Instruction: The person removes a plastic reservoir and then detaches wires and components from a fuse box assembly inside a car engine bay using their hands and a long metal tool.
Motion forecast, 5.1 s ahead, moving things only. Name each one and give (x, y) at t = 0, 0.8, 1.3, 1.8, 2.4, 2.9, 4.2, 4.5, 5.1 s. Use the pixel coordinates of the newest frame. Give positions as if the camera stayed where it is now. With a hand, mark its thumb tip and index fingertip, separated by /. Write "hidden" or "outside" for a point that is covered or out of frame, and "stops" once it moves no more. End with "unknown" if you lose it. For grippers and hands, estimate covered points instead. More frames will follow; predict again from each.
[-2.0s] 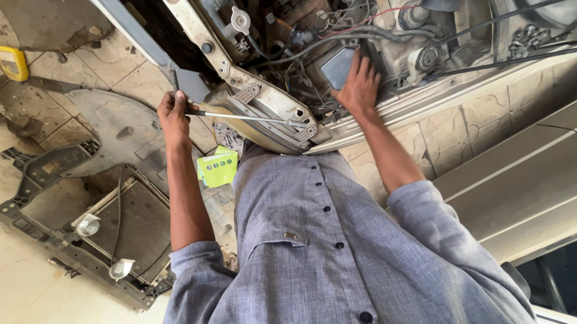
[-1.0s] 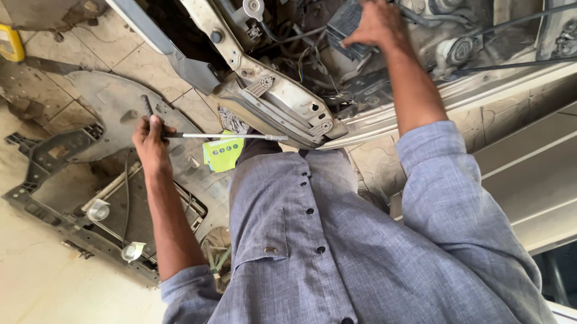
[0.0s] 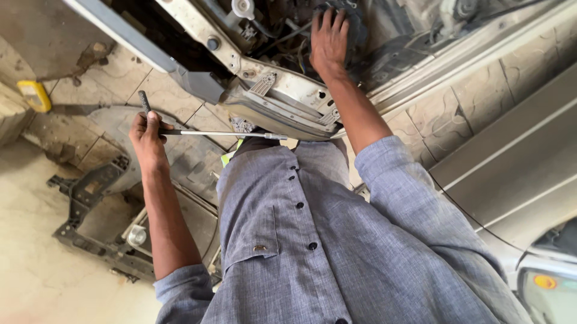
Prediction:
metal T-handle socket wrench: (209, 133) (217, 123) (223, 126) (224, 128) (216, 141) (226, 131) (280, 99) (280, 91) (205, 96)
black plastic fuse box cover: (321, 22) (325, 22) (320, 31) (325, 30) (323, 35) (325, 46) (320, 37) (319, 36) (308, 40)
fuse box with colored relays: (350, 29) (346, 25) (340, 32) (342, 25) (341, 26) (343, 36) (337, 26) (337, 24) (327, 27)
left hand: (152, 111)/(159, 120) (163, 89)/(167, 102) (171, 91)/(175, 103) (171, 98)/(176, 107) (161, 120)/(168, 130) (174, 106)/(179, 115) (240, 87)/(243, 92) (242, 81)/(234, 80) (295, 54)/(274, 33)
right hand: (320, 46)/(319, 10) (302, 68)/(301, 50) (306, 62)/(305, 55) (349, 20)/(353, 18) (329, 21)/(351, 1) (331, 44)/(348, 17) (328, 21)/(347, 14) (327, 22)/(346, 14) (321, 31)/(339, 20)

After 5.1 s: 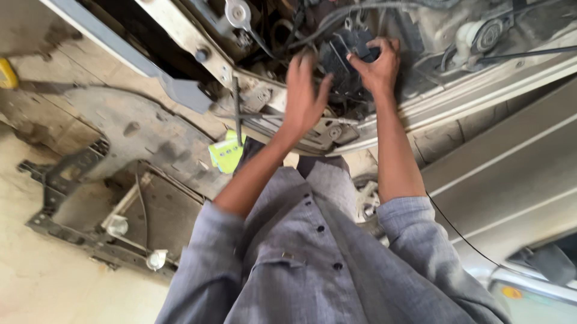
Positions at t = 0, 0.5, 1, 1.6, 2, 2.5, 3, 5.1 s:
black plastic fuse box cover: (335, 61) (326, 59) (319, 55) (312, 51) (312, 49) (314, 50) (310, 50) hidden
fuse box with colored relays: (357, 51) (348, 53) (344, 51) (339, 47) (339, 45) (342, 44) (348, 48) (333, 44)
left hand: (327, 80)/(309, 56) (340, 51)/(314, 33) (328, 57)/(314, 24) (320, 50)/(311, 20) (322, 50)/(314, 18) (319, 47)/(306, 17) (314, 49)/(306, 17) (307, 65)/(300, 72)
right hand: (350, 54)/(370, 46) (352, 57)/(360, 47) (354, 46)/(356, 40) (319, 55)/(355, 28) (316, 58)/(354, 22) (328, 49)/(363, 22) (365, 33)/(381, 21) unknown

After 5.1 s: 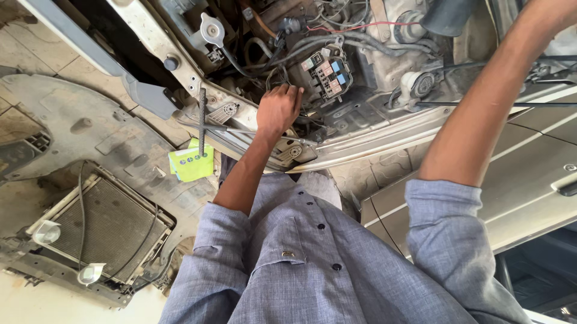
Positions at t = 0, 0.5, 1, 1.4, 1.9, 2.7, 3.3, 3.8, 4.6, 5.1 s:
fuse box with colored relays: (327, 75) (327, 75) (327, 75) (326, 75) (326, 77) (329, 76) (336, 77) (346, 73) (348, 76) (346, 78)

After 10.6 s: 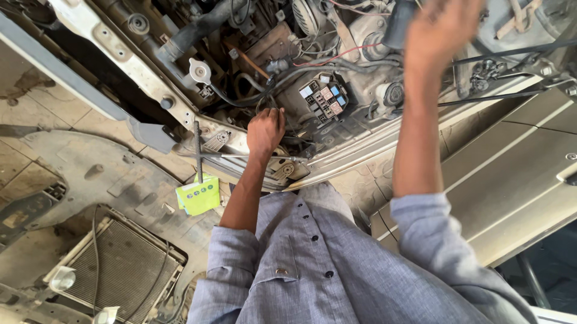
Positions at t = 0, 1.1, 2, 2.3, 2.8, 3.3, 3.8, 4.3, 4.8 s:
fuse box with colored relays: (325, 99) (325, 99) (325, 99) (325, 99) (321, 110) (322, 113) (320, 112) stops
left hand: (282, 110)/(276, 119) (282, 111)/(276, 118) (282, 111)/(276, 114) (298, 106)/(281, 94) (314, 102)/(297, 89) (316, 125)/(306, 73) (309, 119)/(317, 79) (308, 112)/(315, 77) (310, 106)/(309, 79)

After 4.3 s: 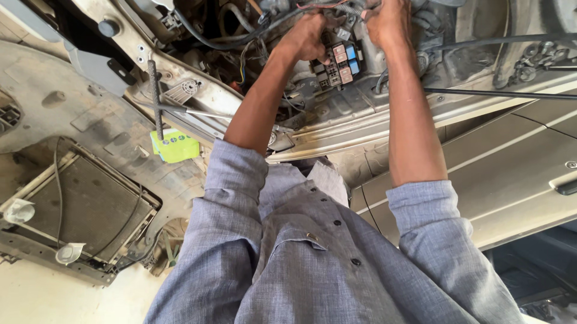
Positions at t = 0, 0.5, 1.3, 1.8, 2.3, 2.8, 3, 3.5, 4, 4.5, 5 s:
left hand: (325, 62)/(341, 19) (329, 54)/(335, 20) (330, 54)/(331, 23) (328, 60)/(338, 30) (321, 61)/(338, 8) (329, 55)/(348, 13) (333, 57)/(351, 15) (332, 58)/(351, 17) (330, 57)/(337, 12) (333, 62)/(334, 20) (308, 96)/(308, 76)
right hand: (364, 11)/(375, 8) (370, 8)/(374, 6) (368, 12)/(376, 11) (369, 26)/(365, 20) (369, 26)/(364, 14) (357, 30)/(363, 21) (357, 28)/(365, 20) (360, 30)/(364, 24) (361, 26)/(364, 22) (361, 25)/(373, 17) (362, 26)/(372, 21)

